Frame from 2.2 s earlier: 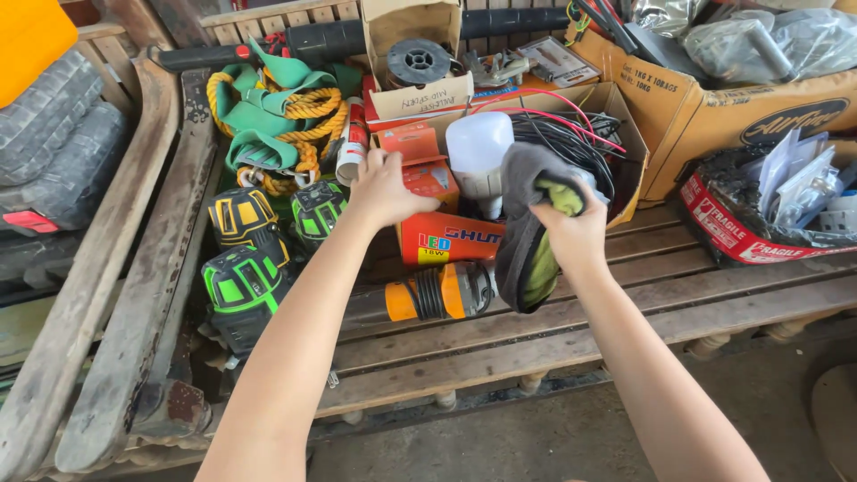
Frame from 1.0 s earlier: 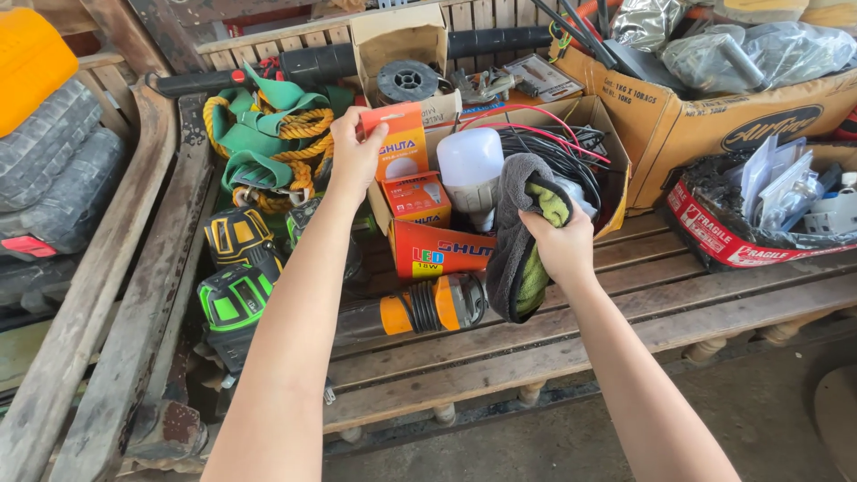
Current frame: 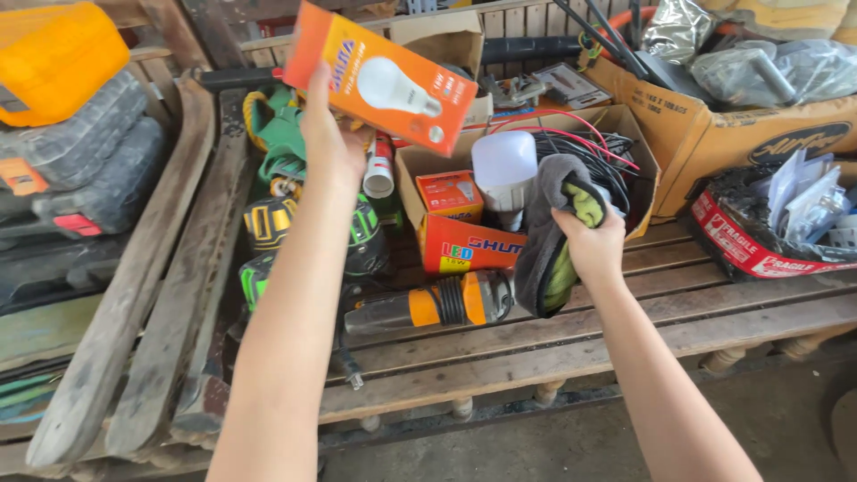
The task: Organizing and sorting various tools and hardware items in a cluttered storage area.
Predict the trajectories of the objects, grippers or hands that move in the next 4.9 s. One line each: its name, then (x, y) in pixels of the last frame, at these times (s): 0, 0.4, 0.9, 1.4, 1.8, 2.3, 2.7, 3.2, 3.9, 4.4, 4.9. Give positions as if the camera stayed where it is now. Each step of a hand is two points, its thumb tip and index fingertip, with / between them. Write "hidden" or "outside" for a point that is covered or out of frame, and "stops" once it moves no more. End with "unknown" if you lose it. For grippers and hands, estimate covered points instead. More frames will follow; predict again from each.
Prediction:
gray and green cloth: (554, 233) (470, 219) (427, 202) (387, 181) (445, 205) (390, 188) (392, 102) (426, 137) (433, 103) outside hidden
orange Shuta LED bulb box: (382, 80) (388, 124) (368, 141) (344, 137) (361, 131) (376, 120) (379, 147) (391, 148) (390, 105) outside outside
left hand: (321, 70)/(331, 67) (349, 141)/(376, 126) (345, 164)/(390, 147) (325, 150)/(372, 138) (322, 153)/(359, 137) (351, 152)/(392, 145) (346, 147)/(384, 138) (364, 155)/(398, 151) (379, 126)/(395, 120) outside outside
right hand: (555, 210)/(563, 194) (470, 190)/(477, 166) (438, 253)/(422, 185) (395, 212)/(384, 163) (445, 211)/(441, 159) (402, 216)/(373, 170) (401, 111)/(382, 59) (421, 145)/(399, 97) (436, 113)/(420, 52) outside unknown

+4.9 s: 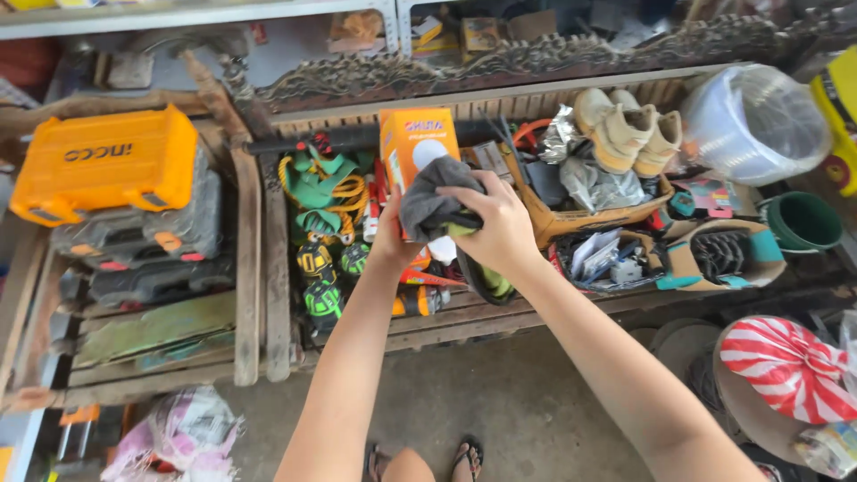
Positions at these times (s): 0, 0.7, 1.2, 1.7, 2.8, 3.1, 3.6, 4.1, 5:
gray and green cloth: (449, 214) (377, 149) (411, 70) (424, 72) (370, 97) (382, 64) (414, 91) (411, 96) (388, 88)
orange Shuta LED bulb box: (420, 163) (361, 115) (376, 116) (381, 111) (344, 112) (363, 120) (349, 107) (344, 109) (371, 124)
left hand: (395, 186)/(429, 183) (340, 133)/(365, 132) (352, 130)/(371, 127) (390, 142)/(373, 102) (354, 142)/(329, 110) (363, 153)/(335, 105) (359, 141)/(327, 98) (346, 151)/(353, 122) (378, 153)/(351, 98)
right hand: (452, 227)/(442, 186) (382, 163)/(370, 131) (405, 60)/(404, 28) (418, 69)/(424, 43) (385, 115)/(368, 95) (385, 59)/(384, 30) (416, 83)/(421, 54) (418, 93)/(422, 63) (384, 85)/(387, 54)

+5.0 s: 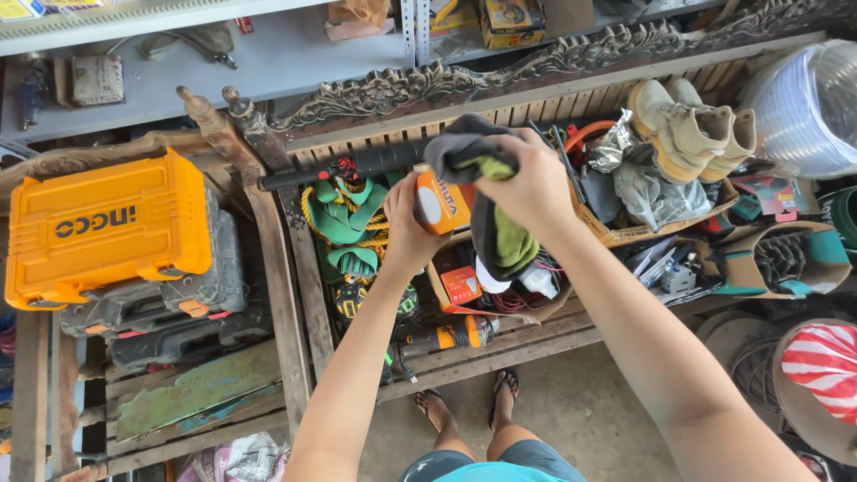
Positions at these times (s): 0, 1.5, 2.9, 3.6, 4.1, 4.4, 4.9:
gray and green cloth: (485, 185) (498, 222) (496, 241) (502, 247) (522, 258) (520, 257) (529, 258)
orange Shuta LED bulb box: (442, 201) (448, 191) (455, 237) (449, 227) (447, 257) stops
left hand: (450, 232)/(418, 174) (460, 237)/(426, 185) (446, 273)/(430, 234) (456, 262)/(455, 241) (469, 294)/(459, 256) (464, 278)/(461, 256) (456, 284)/(455, 262)
right hand: (479, 181)/(481, 141) (490, 204)/(486, 193) (494, 229)/(495, 221) (503, 235)/(505, 228) (529, 244)/(529, 236) (528, 242)/(525, 234) (534, 245)/(531, 237)

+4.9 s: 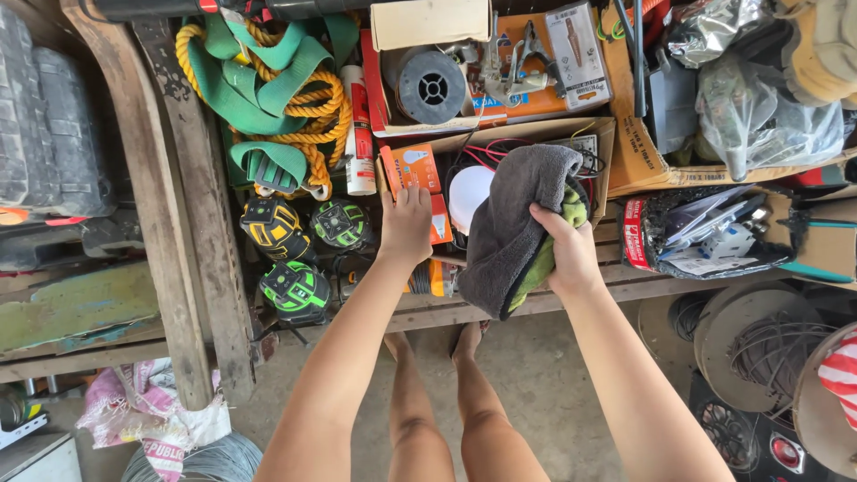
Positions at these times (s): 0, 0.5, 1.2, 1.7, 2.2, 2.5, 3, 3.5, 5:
gray and green cloth: (522, 228) (526, 231) (481, 244) (358, 143) (218, 63) (493, 63) (319, 115) outside (314, 113)
orange Shuta LED bulb box: (428, 218) (414, 182) (403, 114) (334, 33) (308, 14) (332, 80) (313, 88) (370, 106) (301, 83)
left hand: (416, 232)/(418, 200) (420, 219)/(391, 136) (363, 131)/(281, 61) (317, 86)/(282, 43) (339, 101)/(303, 38) (313, 153)/outside (330, 174)/(195, 8) (339, 197)/(223, 16) (130, 25)/outside
right hand: (535, 211)/(534, 192) (538, 212)/(536, 194) (526, 185)/(502, 171) (354, 222)/(335, 118) (278, 181)/(160, 41) (494, 69)/outside (350, 143)/(286, 57) unknown

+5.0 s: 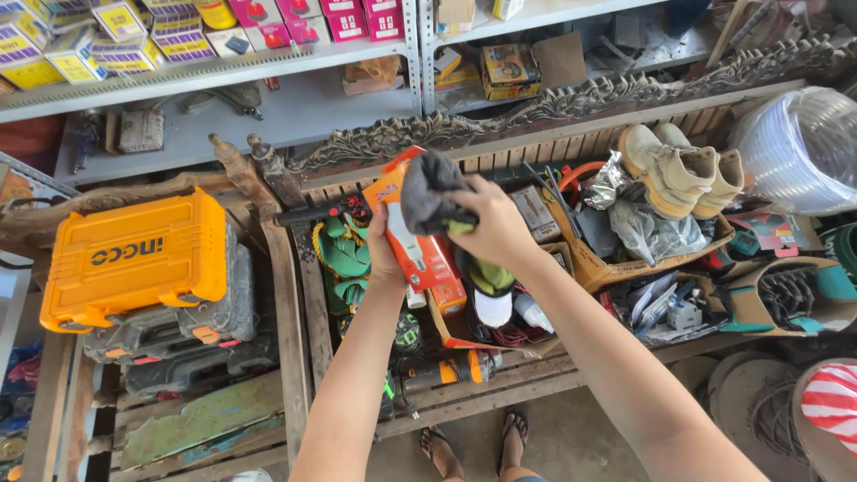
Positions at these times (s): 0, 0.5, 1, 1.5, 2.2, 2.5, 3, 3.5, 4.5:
gray and green cloth: (449, 212) (468, 176) (487, 235) (501, 236) (509, 188) (433, 172) (442, 182) (484, 247) (458, 210)
orange Shuta LED bulb box: (408, 221) (416, 211) (396, 201) (449, 207) (432, 216) (435, 235) (414, 217) (385, 199) (392, 194)
left hand: (379, 203)/(408, 189) (369, 195)/(400, 180) (367, 185)/(382, 176) (413, 200)/(426, 190) (399, 215)/(428, 209) (406, 210)/(430, 203) (385, 207)/(410, 198) (357, 199)/(387, 190) (366, 198)/(395, 181)
right hand: (455, 228)/(447, 193) (471, 183)/(465, 135) (478, 225)/(483, 195) (486, 204)/(486, 191) (497, 178)/(505, 135) (444, 206)/(422, 173) (441, 188)/(425, 147) (481, 247)/(468, 218) (461, 222)/(469, 186)

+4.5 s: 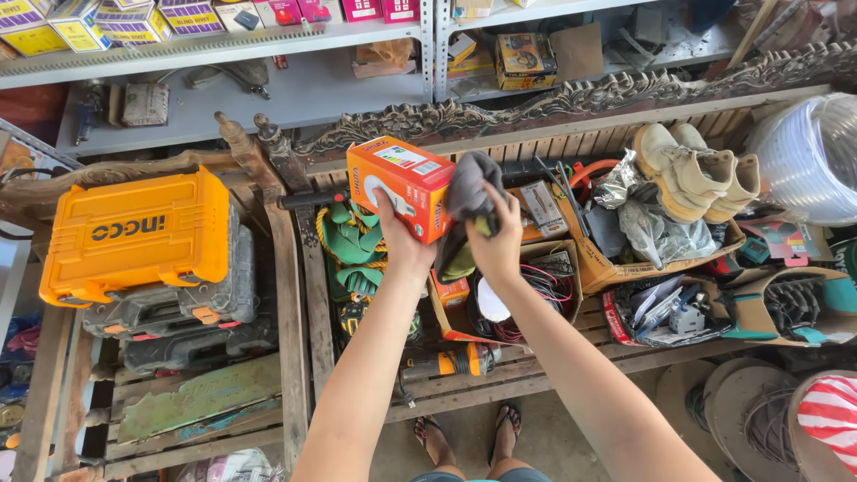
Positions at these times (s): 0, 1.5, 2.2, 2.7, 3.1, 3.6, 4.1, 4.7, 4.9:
gray and green cloth: (469, 208) (519, 190) (513, 186) (548, 201) (483, 180) (456, 203) (519, 268) (511, 313) (507, 317)
orange Shuta LED bulb box: (400, 187) (460, 207) (435, 218) (457, 236) (462, 241) (413, 200) (439, 254) (465, 293) (462, 293)
left hand: (374, 191)/(404, 174) (458, 242)/(421, 193) (443, 237)/(432, 206) (451, 252)/(443, 219) (454, 258)/(442, 223) (452, 243)/(404, 198) (452, 280)/(419, 248) (468, 316)/(441, 281) (463, 316)/(442, 278)
right hand: (471, 220)/(482, 183) (522, 191)/(513, 156) (524, 197)/(506, 164) (546, 189)/(536, 157) (480, 178)/(460, 160) (476, 242)/(457, 201) (523, 261)/(529, 237) (516, 304)/(520, 288) (512, 306)/(516, 290)

